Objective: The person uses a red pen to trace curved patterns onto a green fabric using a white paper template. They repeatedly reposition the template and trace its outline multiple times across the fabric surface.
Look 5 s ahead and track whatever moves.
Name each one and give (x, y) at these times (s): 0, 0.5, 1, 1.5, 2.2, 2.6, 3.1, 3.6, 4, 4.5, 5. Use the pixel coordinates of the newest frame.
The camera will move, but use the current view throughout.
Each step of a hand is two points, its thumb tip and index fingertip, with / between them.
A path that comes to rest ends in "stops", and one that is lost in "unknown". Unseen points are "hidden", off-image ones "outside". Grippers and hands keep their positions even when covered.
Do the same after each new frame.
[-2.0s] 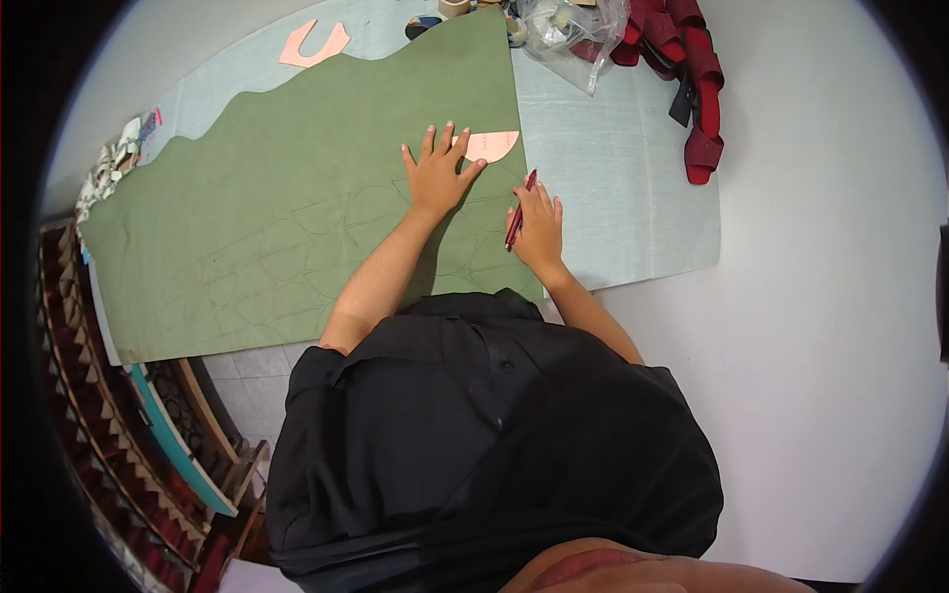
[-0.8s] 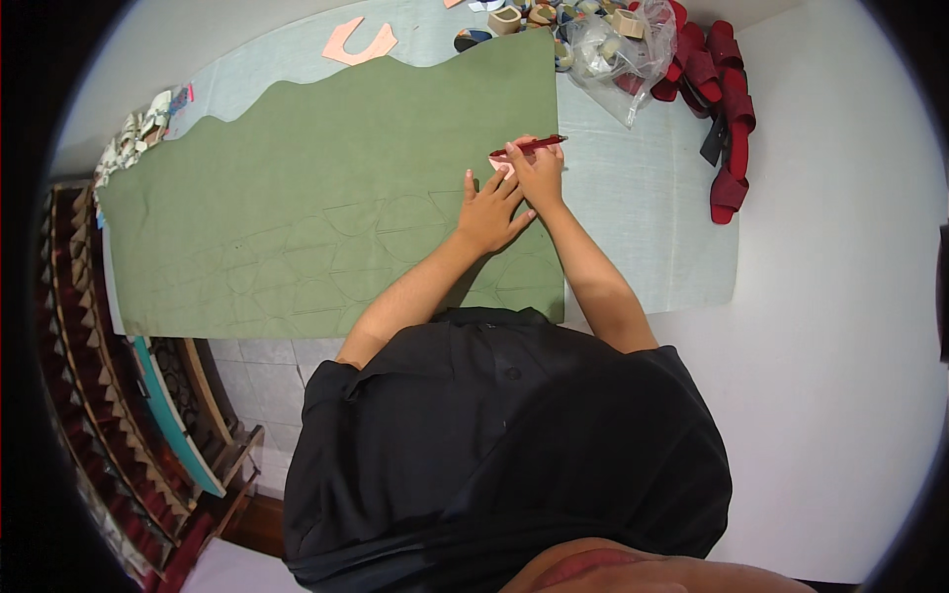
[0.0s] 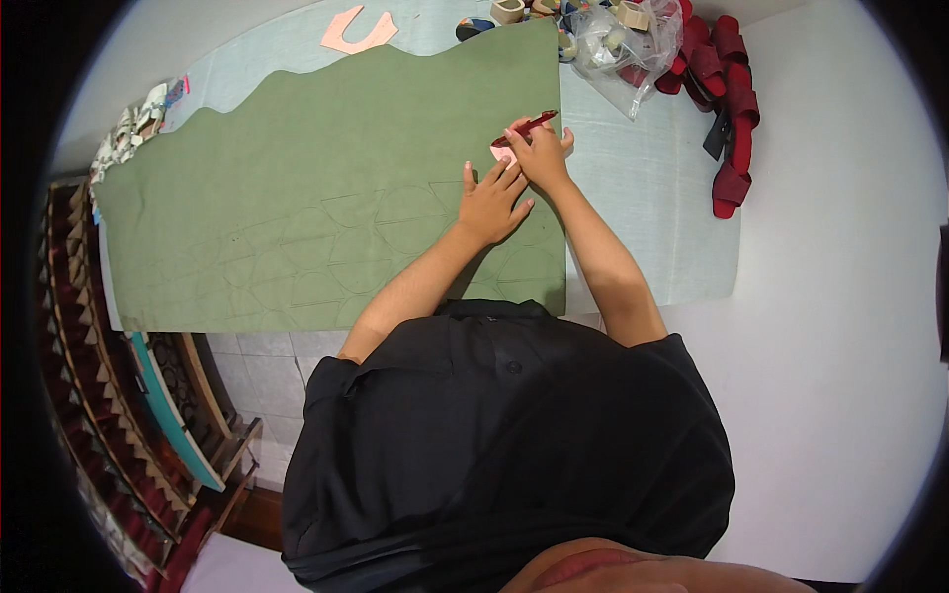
red pen: (525, 127) (581, 137) (591, 145) (592, 150) (592, 172) (557, 185) (546, 189) (573, 171) (579, 167) (587, 163) (592, 164)
pale pink half-moon paper template: (509, 154) (524, 158) (534, 160) (527, 160) stops
left hand: (529, 202)/(527, 170) (524, 198)/(531, 169) (522, 168)/(522, 162) (507, 160)/(524, 122) unknown
right hand: (507, 133)/(510, 135) (563, 137)/(563, 140) (572, 142)/(575, 143) (575, 144)/(577, 146) (575, 160)/(579, 160) (536, 179)/(541, 179) (525, 183)/(529, 181) (551, 171)/(555, 170) (560, 165)/(564, 167) (566, 161)/(572, 160) (575, 157)/(582, 153)

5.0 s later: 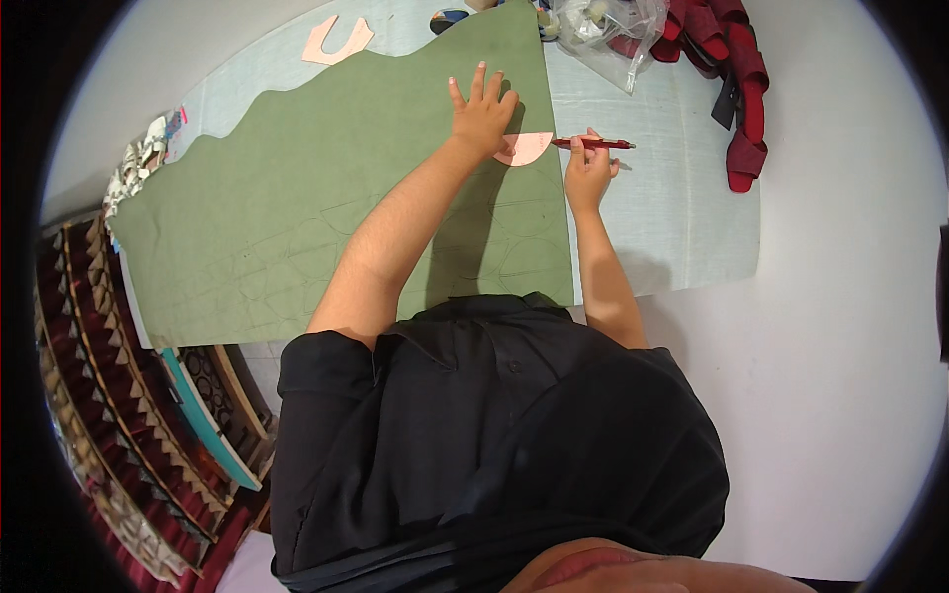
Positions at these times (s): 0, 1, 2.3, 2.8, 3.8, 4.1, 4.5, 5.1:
red pen: (593, 144) (519, 203) (478, 188) (511, 201) (545, 201) (548, 195) (553, 192) (560, 207)
pale pink half-moon paper template: (523, 148) (520, 147) (516, 145) (514, 146) (518, 143) (474, 124) (455, 152) (489, 177)
left hand: (501, 147)/(511, 104) (502, 151)/(519, 71) (496, 136)/(533, 73) (495, 140)/(530, 78) (500, 144)/(498, 134) (461, 133)/(458, 125) (437, 155)/(438, 149) (473, 172)/(471, 167)
right hand: (573, 138)/(582, 133) (498, 191)/(502, 181) (475, 172)/(477, 157) (503, 187)/(507, 180) (534, 193)/(537, 178) (536, 188)/(540, 173) (543, 184)/(549, 170) (548, 192)/(554, 179)

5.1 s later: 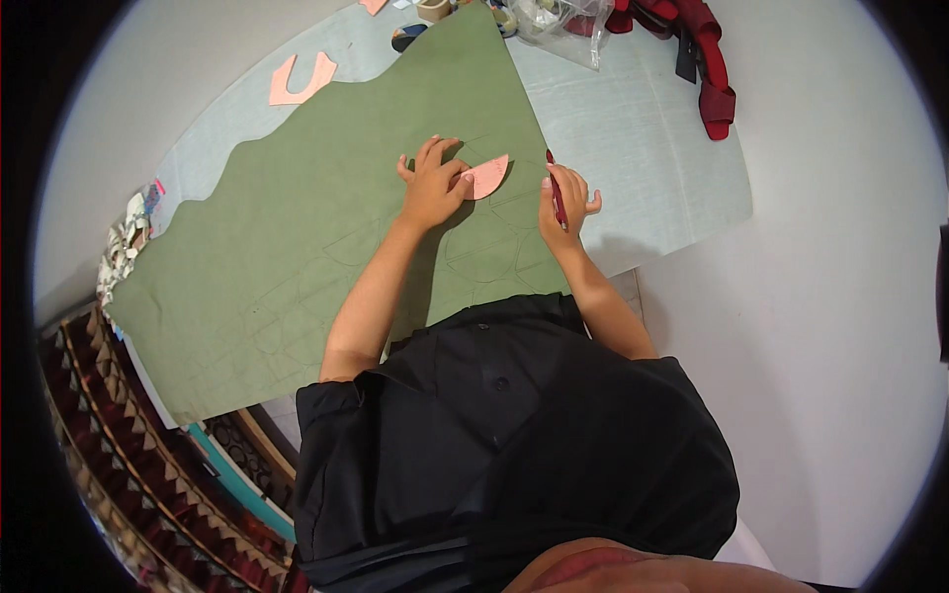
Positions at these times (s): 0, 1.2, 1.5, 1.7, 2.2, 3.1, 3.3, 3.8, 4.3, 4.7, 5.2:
red pen: (558, 193) (516, 170) (566, 170) (563, 167) (541, 166) stops
pale pink half-moon paper template: (482, 179) (468, 180) (467, 185) (475, 177) (494, 157) (496, 155) stops
left hand: (466, 178)/(462, 173) (476, 185)/(457, 148) (473, 205)/(470, 174) (483, 198)/(482, 167) (480, 187)/(453, 149) (475, 170)/(451, 149) stops
right hand: (543, 181)/(546, 167) (491, 154)/(500, 155) (544, 148)/(542, 142) (552, 145)/(545, 141) (514, 163)/(527, 145) (503, 176)/(522, 147) (503, 176)/(520, 147) (500, 174)/(518, 149) (499, 173)/(522, 142) (501, 174)/(529, 132) (505, 173)/(529, 140)

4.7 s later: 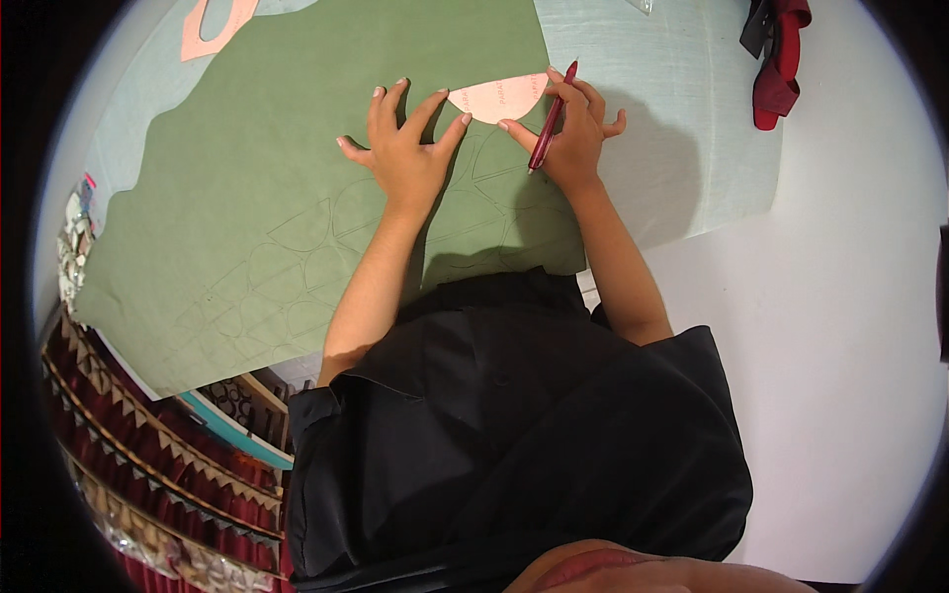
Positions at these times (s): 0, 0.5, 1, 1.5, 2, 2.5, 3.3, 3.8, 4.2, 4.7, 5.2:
left hand: (465, 120)/(444, 97) (465, 121)/(443, 97) (446, 123)/(442, 98) (463, 138)/(467, 104) (465, 141)/(472, 106) (460, 139)/(470, 106) (459, 147)/(466, 115) unknown
right hand: (500, 126)/(546, 79) (506, 125)/(545, 90) (504, 124)/(543, 88) (506, 123)/(541, 88) (539, 107)/(560, 92) (538, 103)/(553, 98) (539, 121)/(552, 94) (537, 119)/(548, 89) (536, 118)/(546, 83) (536, 123)/(547, 81) (532, 124)/(545, 75)

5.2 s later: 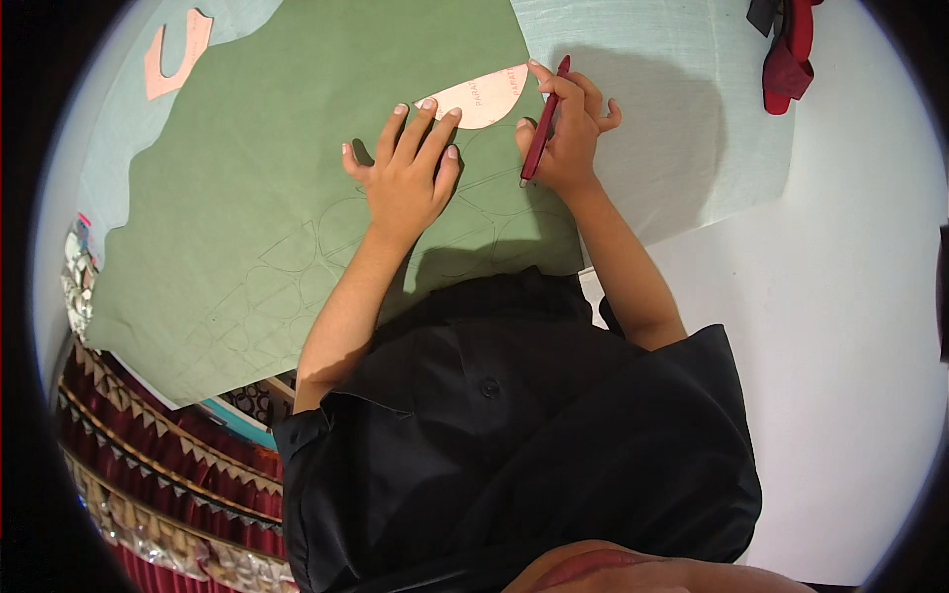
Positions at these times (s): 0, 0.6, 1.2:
red pen: (546, 120) (535, 79) (519, 79)
left hand: (448, 149)/(454, 113) (476, 142)/(474, 100) (477, 141)/(472, 105)
right hand: (523, 123)/(533, 70) (479, 79)/(481, 72) (470, 81)/(472, 87)

